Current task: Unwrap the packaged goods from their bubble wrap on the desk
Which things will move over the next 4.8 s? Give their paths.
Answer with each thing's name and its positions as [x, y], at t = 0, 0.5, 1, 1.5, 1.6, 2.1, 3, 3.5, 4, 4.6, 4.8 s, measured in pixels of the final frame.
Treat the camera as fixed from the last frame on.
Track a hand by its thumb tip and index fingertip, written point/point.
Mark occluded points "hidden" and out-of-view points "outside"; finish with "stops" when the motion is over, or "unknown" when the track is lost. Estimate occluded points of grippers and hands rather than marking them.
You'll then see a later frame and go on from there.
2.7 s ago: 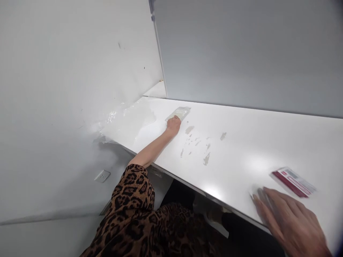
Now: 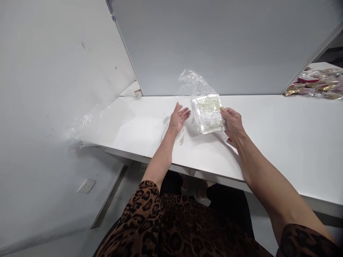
green and silver foil pouches: [208, 114] [197, 116] [190, 115] [192, 117] [193, 116] [195, 120] [196, 116] [196, 121] [199, 120] [202, 118] [196, 120]
clear plastic wrap: [197, 93] [183, 102] [178, 114] [180, 113] [178, 110] [193, 123] [197, 126] [197, 131] [197, 121] [200, 128] [193, 131]
left hand: [178, 103]/[182, 105] [187, 106]/[196, 105] [172, 111]/[179, 109] [176, 108]/[184, 105] [180, 108]/[189, 105] [187, 106]/[193, 108] [190, 123]/[196, 111] [189, 108]/[196, 113] [173, 106]/[185, 105] [193, 115]/[195, 115] [191, 113]/[190, 117]
right hand: [220, 108]/[221, 115] [197, 125]/[201, 119] [202, 127]/[206, 127] [197, 125]/[201, 124] [189, 129]/[197, 127] [199, 118]/[202, 123] [197, 126]/[203, 111] [192, 132]/[198, 114] unknown

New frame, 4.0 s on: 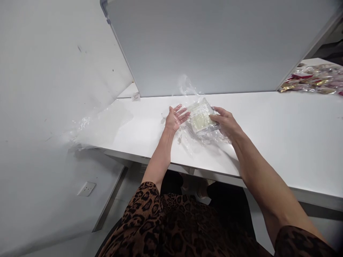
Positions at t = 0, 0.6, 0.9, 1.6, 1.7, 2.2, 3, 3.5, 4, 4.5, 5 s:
green and silver foil pouches: [196, 119] [199, 117] [193, 119] [201, 130] [201, 130] [206, 126] [216, 124] [215, 124] [216, 124] [215, 124] [208, 122]
clear plastic wrap: [194, 120] [197, 127] [190, 129] [183, 129] [182, 129] [178, 132] [152, 133] [104, 112] [109, 131] [117, 126] [111, 125]
left hand: [170, 107]/[181, 105] [190, 114]/[191, 114] [188, 112]/[186, 117] [176, 115]/[178, 121] [174, 118]/[176, 122] [168, 128]/[168, 130] [131, 113]/[132, 113] [72, 108]/[73, 108] [91, 138]/[77, 145] [120, 126]/[112, 122] unknown

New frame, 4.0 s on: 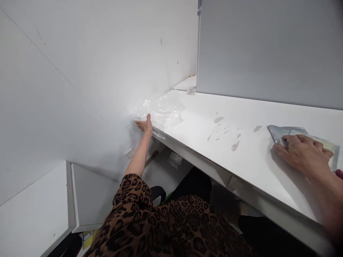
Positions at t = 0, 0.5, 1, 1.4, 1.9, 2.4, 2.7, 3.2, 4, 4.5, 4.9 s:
green and silver foil pouches: [303, 144] [301, 143] [286, 136] [305, 144] [329, 149] [339, 160] outside [324, 132] [329, 133] outside outside
clear plastic wrap: [161, 113] [167, 111] [164, 108] [161, 106] stops
red and white packet: [340, 174] [340, 174] [340, 174] outside outside outside outside outside outside outside outside
left hand: [150, 114]/[140, 116] [171, 111]/[165, 106] unknown
right hand: [275, 142]/[276, 132] [278, 143]/[277, 133] [288, 135]/[294, 129] outside [332, 176]/outside outside outside outside outside unknown

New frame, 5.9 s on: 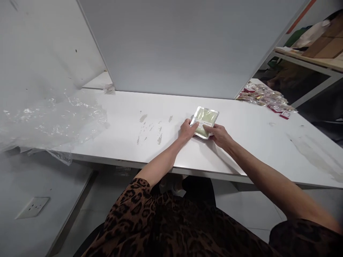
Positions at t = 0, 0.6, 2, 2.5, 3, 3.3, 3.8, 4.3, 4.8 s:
green and silver foil pouches: [204, 122] [207, 129] [272, 105] [243, 95] stops
gold snack sachets: hidden hidden [108, 87] [108, 87] [108, 87] [108, 87] [108, 87] [110, 87] [128, 101]
clear plastic wrap: hidden hidden [108, 87] [108, 87] [108, 87] [108, 87] [108, 87] [110, 87] [128, 101]
small wrapped pink and grey item: [109, 89] [109, 89] [109, 89] [109, 89] [109, 89] [109, 89] [111, 90] [112, 90] [127, 106]
left hand: [199, 122]/[194, 124] [206, 122]/[200, 120] [207, 125]/[201, 122] [207, 126]/[201, 123] [199, 127]/[199, 125] [166, 112]/[167, 109] [121, 93]/[107, 84] [112, 94]/[107, 88] [129, 110]/[124, 103]
right hand: [203, 121]/[204, 125] [206, 134]/[206, 128] [270, 115]/[272, 115] [244, 108]/[245, 106] [200, 131]/[201, 129] [173, 136]/[175, 133] [165, 140]/[162, 138] [166, 140]/[159, 137] [163, 137]/[159, 138]

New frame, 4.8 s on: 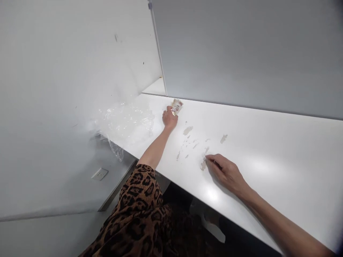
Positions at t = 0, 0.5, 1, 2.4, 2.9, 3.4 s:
gold snack sachets: [176, 106] [210, 116] [273, 128] [230, 133] [233, 136] [235, 139]
clear plastic wrap: [176, 106] [210, 116] [274, 124] [256, 130] [249, 143] [239, 176]
small wrapped pink and grey item: [174, 111] [190, 125] [194, 125] stops
left hand: [175, 116]/[171, 109] [206, 126]/[204, 117] [258, 133]/[231, 116] [226, 119]/[233, 121] unknown
right hand: [210, 161]/[205, 160] [226, 149]/[224, 146] [292, 135]/[292, 133] [300, 132]/[311, 129] [266, 150]/[270, 148] [253, 156]/[250, 143]

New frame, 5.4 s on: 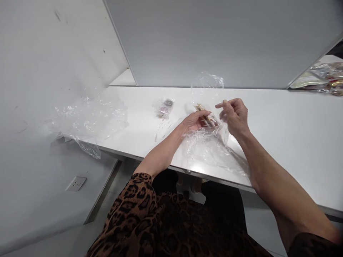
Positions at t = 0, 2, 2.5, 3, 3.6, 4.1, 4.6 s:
gold snack sachets: [207, 119] [191, 117] stops
clear plastic wrap: [210, 132] [237, 131] [241, 128] [246, 128] [263, 137] [268, 140] [268, 140]
small wrapped pink and grey item: [165, 109] [165, 109] [165, 109] [165, 109] [165, 109] [165, 109] [159, 100]
left hand: [212, 112]/[212, 111] [199, 117]/[191, 106] [194, 116]/[192, 107] [233, 138]/[226, 122] [270, 188]/[263, 164] [185, 113]/[183, 106] [160, 104]/[160, 102]
right hand: [223, 99]/[228, 107] [262, 102]/[268, 104] [284, 115]/[282, 113] [275, 116]/[272, 115] [333, 86]/[340, 76] [232, 120]/[233, 118] [231, 118]/[232, 117]

